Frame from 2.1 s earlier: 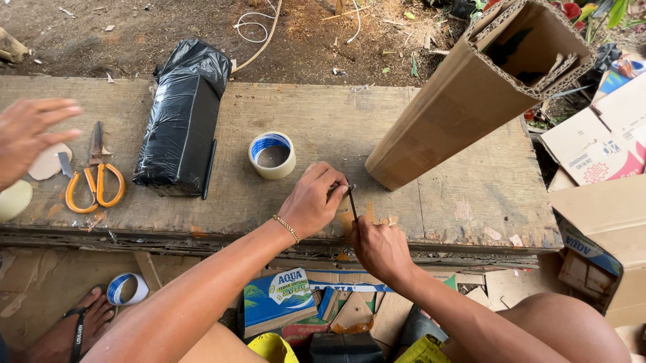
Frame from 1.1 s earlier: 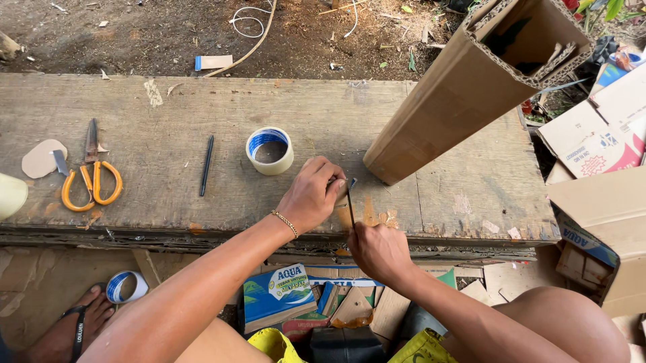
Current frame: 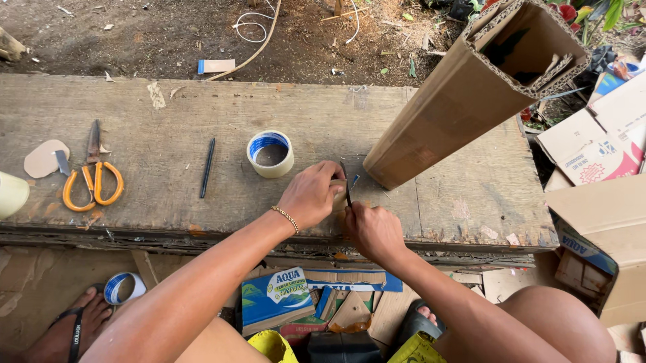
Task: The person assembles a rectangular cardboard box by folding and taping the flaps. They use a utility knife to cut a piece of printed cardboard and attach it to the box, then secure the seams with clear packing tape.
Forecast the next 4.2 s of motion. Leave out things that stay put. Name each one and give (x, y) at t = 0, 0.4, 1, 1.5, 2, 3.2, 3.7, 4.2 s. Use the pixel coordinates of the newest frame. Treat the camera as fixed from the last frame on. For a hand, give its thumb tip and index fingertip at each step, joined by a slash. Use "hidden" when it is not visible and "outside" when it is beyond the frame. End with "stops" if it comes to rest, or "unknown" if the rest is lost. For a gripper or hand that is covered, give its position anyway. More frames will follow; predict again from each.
tall cardboard box: (467, 103) (467, 103) (467, 103) (467, 103) (473, 91) (398, 152) (435, 119) (438, 125)
square cardboard piece: (338, 188) (338, 190) (341, 175) (415, 216) (503, 116) (447, 166) (442, 170) (441, 180)
utility knife blade: (348, 195) (349, 208) (364, 204) (383, 208) (383, 208) hidden hidden hidden
left hand: (338, 187)/(337, 179) (337, 183)/(336, 176) (343, 140)/(333, 145) (371, 101)/(369, 125) (529, 136)/(449, 8) (420, 200)/(412, 79) (414, 213)/(433, 142) (444, 220)/(406, 113)
right hand: (348, 209)/(357, 217) (352, 226)/(360, 231) (365, 197)/(388, 184) (382, 213)/(439, 191) (525, 107)/(522, 93) (435, 214)/(438, 174) (437, 226)/(494, 126) (445, 212)/(529, 128)

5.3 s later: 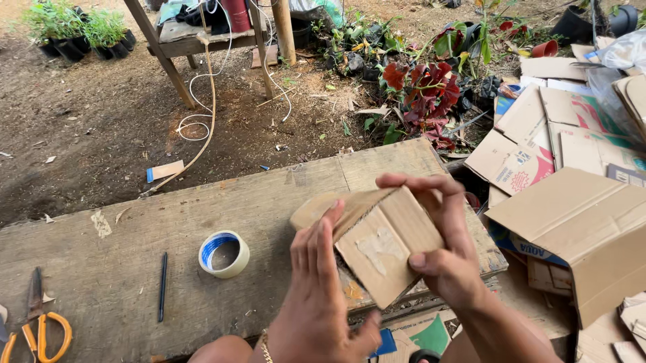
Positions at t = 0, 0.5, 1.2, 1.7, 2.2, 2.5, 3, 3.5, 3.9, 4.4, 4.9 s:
tall cardboard box: (348, 217) (326, 272) (333, 252) (325, 258) (330, 261) (341, 245) (363, 231) (357, 225) (345, 226) stops
square cardboard piece: (389, 246) (349, 259) (346, 247) (367, 257) (370, 251) (371, 207) (368, 179) (364, 167) (345, 165) (354, 172) (349, 169)
left hand: (381, 309)/(328, 216) (362, 313)/(317, 200) (374, 288)/(291, 193) (381, 304)/(292, 206) (388, 308)/(295, 207) (366, 268)/(300, 180) (363, 247)/(310, 175) (361, 247)/(306, 176) (363, 223)/(287, 129) (370, 219)/(318, 138) (367, 229)/(257, 132)
right hand: (415, 260)/(413, 182) (375, 297)/(366, 244) (380, 296)/(367, 251) (401, 310)/(395, 258) (409, 299)/(391, 244) (393, 260)/(395, 203) (407, 225)/(392, 177) (378, 223)/(416, 126) (373, 229)/(406, 148) (378, 234)/(401, 169) (367, 232)/(425, 144)

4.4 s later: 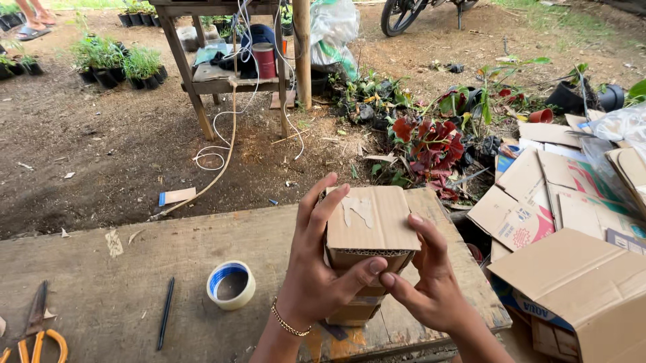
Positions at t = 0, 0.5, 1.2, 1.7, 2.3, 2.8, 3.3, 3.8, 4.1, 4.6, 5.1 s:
tall cardboard box: (361, 267) (360, 265) (361, 267) (364, 268) (379, 264) (375, 262) (377, 265) (380, 257) stops
square cardboard piece: (370, 218) (369, 216) (375, 216) (378, 221) (394, 206) (391, 204) (396, 207) (401, 203) stops
left hand: (385, 264)/(343, 186) (383, 273)/(289, 175) (373, 272)/(306, 183) (378, 281)/(332, 193) (380, 270)/(337, 196) (379, 284)/(331, 185) (382, 281)/(335, 186) (383, 286)/(334, 185) (383, 289)/(335, 187) (297, 233)/(278, 186) (238, 291)/(236, 267)
right hand: (387, 279)/(412, 219) (379, 276)/(437, 198) (388, 268)/(441, 215) (390, 274)/(426, 217) (439, 239)/(428, 213) (416, 251)/(429, 205) (401, 261)/(436, 206) (403, 263)/(451, 200) (404, 266)/(458, 197) (443, 324)/(494, 297) (263, 356)/(261, 338)

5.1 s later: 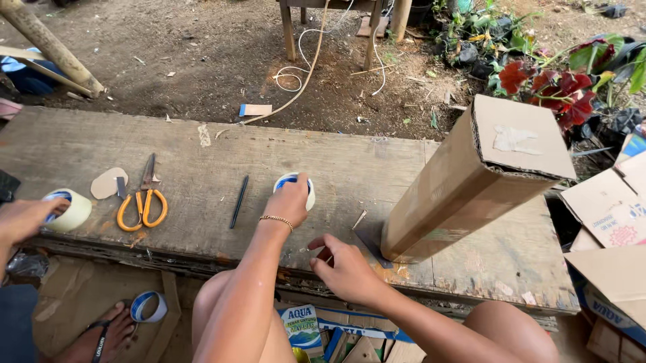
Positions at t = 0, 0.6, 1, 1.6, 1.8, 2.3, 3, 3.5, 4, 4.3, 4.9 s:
clear packing tape roll: (295, 192) (328, 212) (342, 231) (360, 275) (391, 288) (578, 149) outside outside (628, 137) (626, 142) (625, 149)
left hand: (300, 204)/(301, 183) (323, 222)/(317, 170) (335, 242)/(333, 206) (339, 231)/(339, 231) (359, 237)/(368, 245) (460, 128)/(455, 154) (452, 137)/(420, 156) (454, 143)/(417, 161) (448, 148)/(415, 163) (444, 148)/(417, 170) (447, 171)/(428, 197)
right hand: (314, 261)/(314, 247) (330, 246)/(336, 223) (343, 267)/(346, 247) (366, 320)/(376, 281) (431, 339)/(426, 311) outside/(573, 120) (629, 92)/(642, 92) (613, 91)/(626, 94) (588, 108)/(608, 112) (597, 111)/(607, 110) (613, 113)/(615, 113)

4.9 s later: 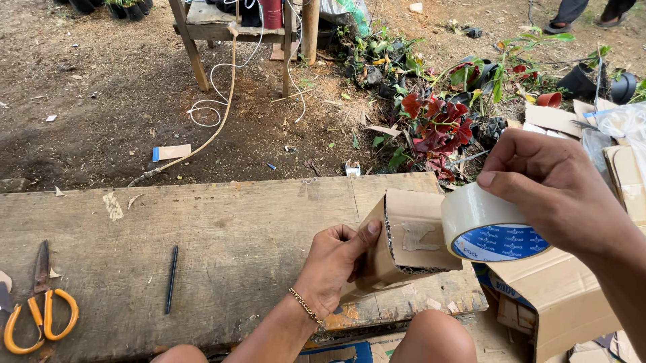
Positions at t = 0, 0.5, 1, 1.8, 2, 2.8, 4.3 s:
tall cardboard box: (392, 258) (392, 258) (392, 258) (412, 262) (422, 263) (391, 264) (354, 240)
square cardboard piece: (419, 230) (419, 230) (419, 230) (420, 233) (415, 235) (394, 243) (352, 204)
clear packing tape roll: (495, 224) (496, 224) (493, 227) (476, 231) (469, 236) (462, 246) (394, 285)
left hand: (372, 226)/(360, 248) (369, 183)/(356, 153) (317, 220)/(342, 135) (438, 315)/(370, 167) (435, 302)/(428, 146) (411, 306)/(410, 190) (363, 270)/(396, 204)
right hand: (483, 179)/(485, 178) (489, 183)/(487, 183) (482, 185)/(486, 187) (461, 185)/(470, 190) (450, 188)/(457, 189) (439, 218)/(458, 243) (418, 260)/(415, 282)

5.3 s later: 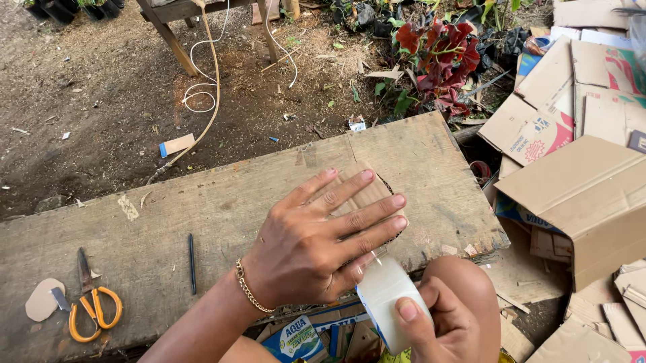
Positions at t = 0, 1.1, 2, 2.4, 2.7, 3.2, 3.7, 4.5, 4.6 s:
tall cardboard box: (358, 227) (353, 221) (365, 207) (358, 190) (358, 189) (343, 213) (329, 214) (343, 286) (343, 286)
square cardboard piece: (361, 200) (354, 183) (358, 179) (350, 175) (346, 178) (355, 174) (347, 140) (360, 207) (360, 207)
utility knife blade: hidden hidden hidden hidden hidden hidden hidden (432, 322) (449, 303)
clear packing tape roll: (392, 302) (376, 285) (374, 280) (375, 282) (372, 280) (348, 288) (348, 334) stops
left hand: (361, 257)/(402, 223) (359, 241)/(397, 210) (425, 168)/(387, 139) (436, 209)/(376, 156) (438, 228)/(373, 175) (442, 233)/(403, 167) (432, 193)/(388, 133) (372, 256)/(367, 195) (316, 255)/(288, 208)
right hand: (404, 305)/(410, 319) (385, 274)/(391, 295) (382, 271)/(385, 284) (371, 327)/(374, 278) (368, 327)/(366, 301) (390, 302)/(393, 279) (352, 295)/(345, 267) (452, 338)/(446, 336) (471, 315)/(455, 301)

